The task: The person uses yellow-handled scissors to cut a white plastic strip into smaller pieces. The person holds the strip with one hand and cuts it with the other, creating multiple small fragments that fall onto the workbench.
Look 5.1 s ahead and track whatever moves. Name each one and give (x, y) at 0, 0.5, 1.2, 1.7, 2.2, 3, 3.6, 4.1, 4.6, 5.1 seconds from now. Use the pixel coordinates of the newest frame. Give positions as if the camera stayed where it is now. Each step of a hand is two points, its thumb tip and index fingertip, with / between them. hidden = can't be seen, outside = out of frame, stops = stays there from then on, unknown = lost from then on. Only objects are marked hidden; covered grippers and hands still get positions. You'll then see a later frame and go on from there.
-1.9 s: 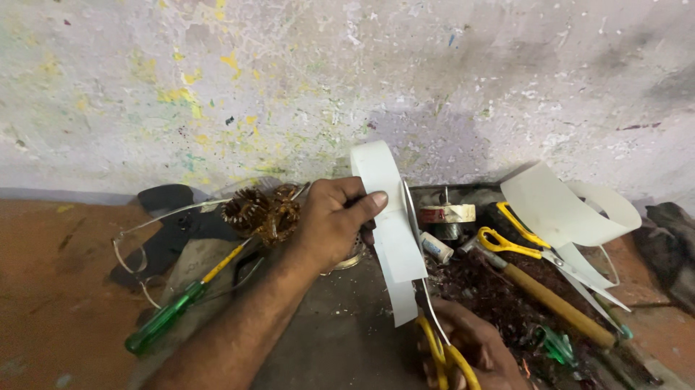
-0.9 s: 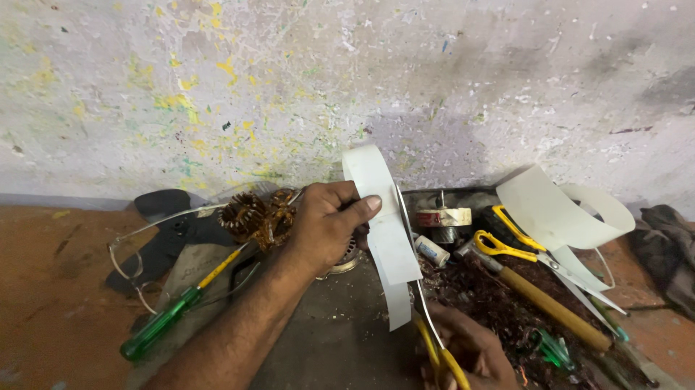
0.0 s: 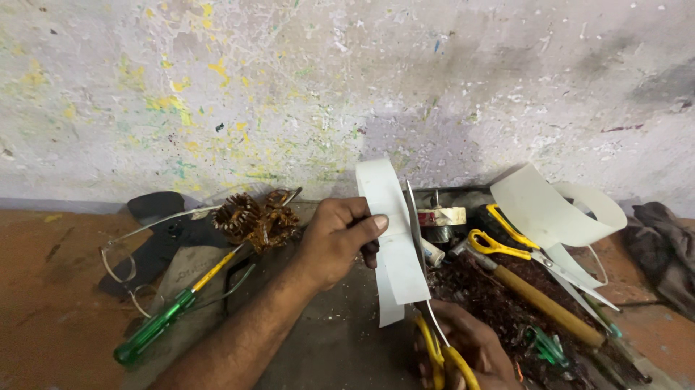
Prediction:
large yellow-handled scissors: (429, 308) (426, 307) (422, 307) (497, 267) (527, 253) (545, 271) stops
long white plastic strip: (393, 230) (391, 229) (391, 231) (380, 218) (386, 224) (382, 220) (400, 234) (404, 236) (400, 233) (407, 236)
small white plastic piece: (399, 223) (396, 222) hidden hidden (405, 247) hidden hidden hidden hidden hidden
left hand: (384, 221)/(389, 231) (382, 219)/(383, 233) (385, 221)/(389, 231) (381, 218)/(384, 220) (397, 243)/(394, 233) (379, 221)/(383, 222) (393, 246)/(401, 235) (390, 246)/(398, 240) (389, 241)/(397, 233) (395, 247)/(402, 237)
right hand: (446, 363)/(419, 306) (441, 367)/(421, 311) (433, 363)/(421, 312) (495, 308)/(501, 272) (530, 291)/(533, 284) (431, 274)/(429, 268) (410, 245)/(418, 240) (406, 249)/(422, 247) (421, 253)/(421, 240) (414, 250)/(412, 244)

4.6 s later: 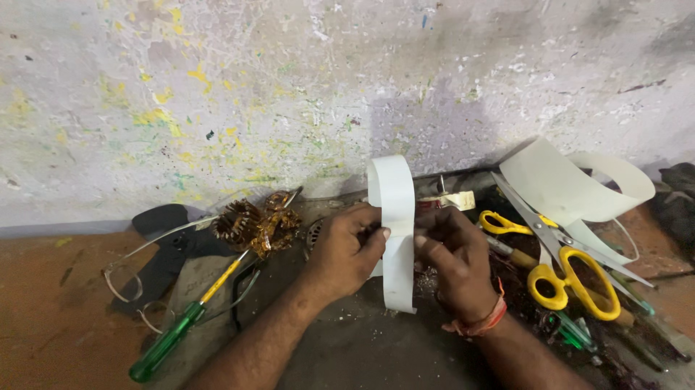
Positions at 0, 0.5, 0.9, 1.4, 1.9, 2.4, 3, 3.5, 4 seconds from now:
long white plastic strip: (397, 222) (405, 224) (400, 224) (360, 214) (400, 235) (402, 235) (400, 234) (397, 233) (431, 227)
small white plastic piece: hidden hidden hidden hidden hidden hidden hidden (402, 225) (438, 211)
left hand: (386, 231)/(395, 222) (393, 237)/(400, 226) (401, 239)/(402, 233) (348, 193)/(356, 200) (407, 247)/(407, 223) (400, 239)/(401, 237) (396, 236)/(402, 230) (395, 232)/(403, 226) (426, 315)/(419, 286)
right hand: (421, 241)/(421, 227) (413, 238)/(412, 232) (409, 240)/(409, 242) (414, 240)/(412, 240) (419, 230)/(418, 227) (411, 234)/(419, 236) (416, 235)/(421, 233) (430, 230)/(421, 230) (455, 210)/(444, 213)

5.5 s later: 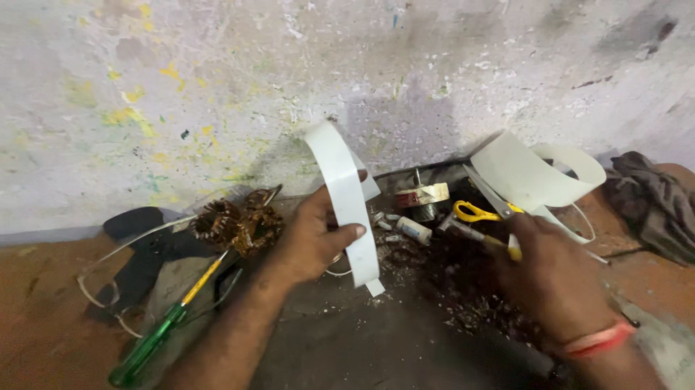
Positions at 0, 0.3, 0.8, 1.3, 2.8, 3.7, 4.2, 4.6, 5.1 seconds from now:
large yellow-handled scissors: (508, 217) (514, 222) (494, 215) (396, 275) (394, 286) (392, 292) stops
long white plastic strip: (347, 204) (351, 202) (340, 199) (338, 203) (336, 203) (325, 202) stops
left hand: (362, 231)/(365, 180) (363, 216)/(374, 200) (356, 219)/(355, 174) (345, 211)/(340, 164) (344, 212)/(339, 171) (329, 201)/(325, 161) (331, 202)/(320, 155) stops
right hand: (488, 247)/(509, 228) (512, 266)/(531, 245) (502, 266)/(500, 210) (436, 336)/(395, 271) (419, 337)/(404, 283) (417, 348)/(403, 285) (421, 347)/(408, 289) (419, 347)/(405, 286) (416, 348)/(400, 286)

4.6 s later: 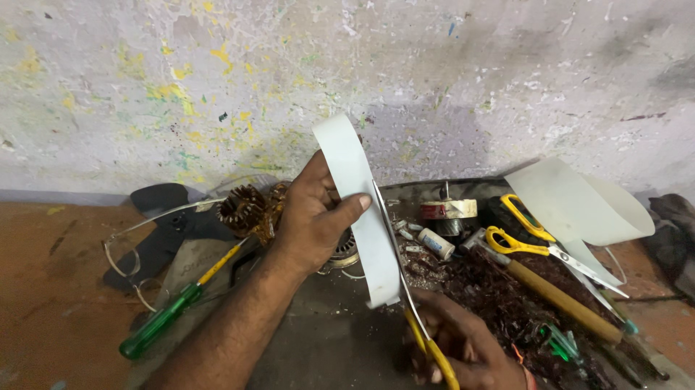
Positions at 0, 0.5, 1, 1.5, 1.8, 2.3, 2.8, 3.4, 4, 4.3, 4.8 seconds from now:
large yellow-handled scissors: (408, 298) (409, 298) (413, 289) (413, 288) (409, 293) (416, 288) (419, 285) (413, 294) (413, 293) (419, 290) (419, 289)
long white plastic strip: (359, 206) (358, 202) (373, 211) (364, 207) (349, 193) (368, 202) (377, 209) (355, 197) (356, 204) (376, 219) (376, 220)
left hand: (365, 201)/(359, 154) (366, 201)/(357, 151) (385, 219)/(381, 176) (371, 211)/(363, 156) (358, 197)/(347, 141) (380, 213)/(372, 158) (390, 223)/(383, 171) (364, 200)/(355, 154) (363, 200)/(354, 154) (386, 219)/(380, 182) (386, 220)/(379, 179)
right hand: (432, 359)/(422, 295) (429, 360)/(417, 295) (432, 351)/(419, 288) (433, 351)/(424, 290) (429, 355)/(418, 291) (453, 347)/(429, 292) (436, 346)/(426, 282) (438, 356)/(436, 302) (431, 354)/(429, 293) (433, 352)/(424, 285) (433, 356)/(422, 287)

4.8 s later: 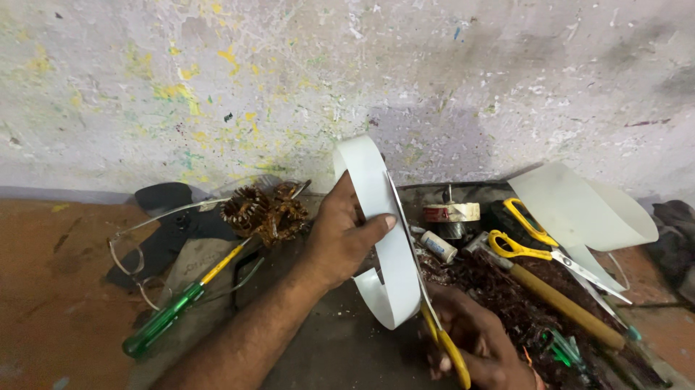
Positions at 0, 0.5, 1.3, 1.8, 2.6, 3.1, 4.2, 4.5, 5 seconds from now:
long white plastic strip: (381, 221) (358, 208) (374, 217) (374, 222) (364, 217) (386, 230) (370, 221) (376, 232) (370, 234)
left hand: (392, 221)/(385, 180) (361, 194)/(349, 150) (381, 212)/(370, 164) (378, 211)/(370, 171) (370, 201)/(358, 150) (400, 226)/(391, 177) (374, 208)/(367, 167) (381, 215)/(378, 176) (367, 202)/(362, 158)

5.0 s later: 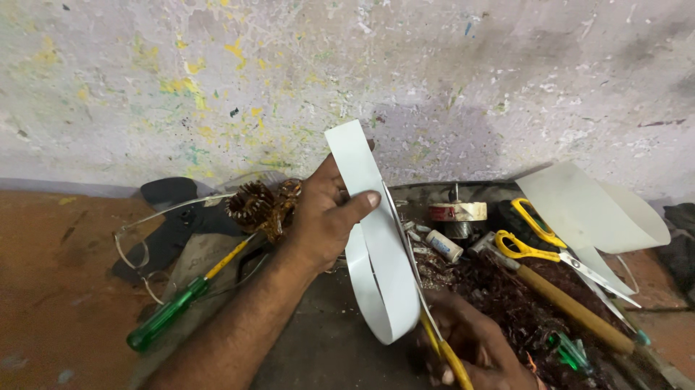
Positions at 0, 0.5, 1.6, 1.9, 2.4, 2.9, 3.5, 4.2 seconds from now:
large yellow-handled scissors: (421, 300) (421, 299) (431, 291) (437, 292) (436, 290) (437, 290) (549, 252) (539, 247)
long white plastic strip: (378, 232) (377, 231) (404, 252) (411, 265) (412, 263) (411, 262) (357, 228) (339, 252)
left hand: (375, 200)/(371, 155) (377, 197)/(372, 153) (407, 229)/(407, 192) (416, 242)/(416, 205) (417, 240)/(416, 206) (415, 239)/(414, 203) (354, 181)/(365, 167) (353, 185)/(366, 183)
right hand: (433, 360)/(432, 294) (437, 368)/(427, 295) (438, 358)/(432, 287) (441, 358)/(433, 283) (440, 353)/(429, 283) (442, 349)/(434, 285) (552, 286)/(563, 276) (483, 316)/(454, 292)

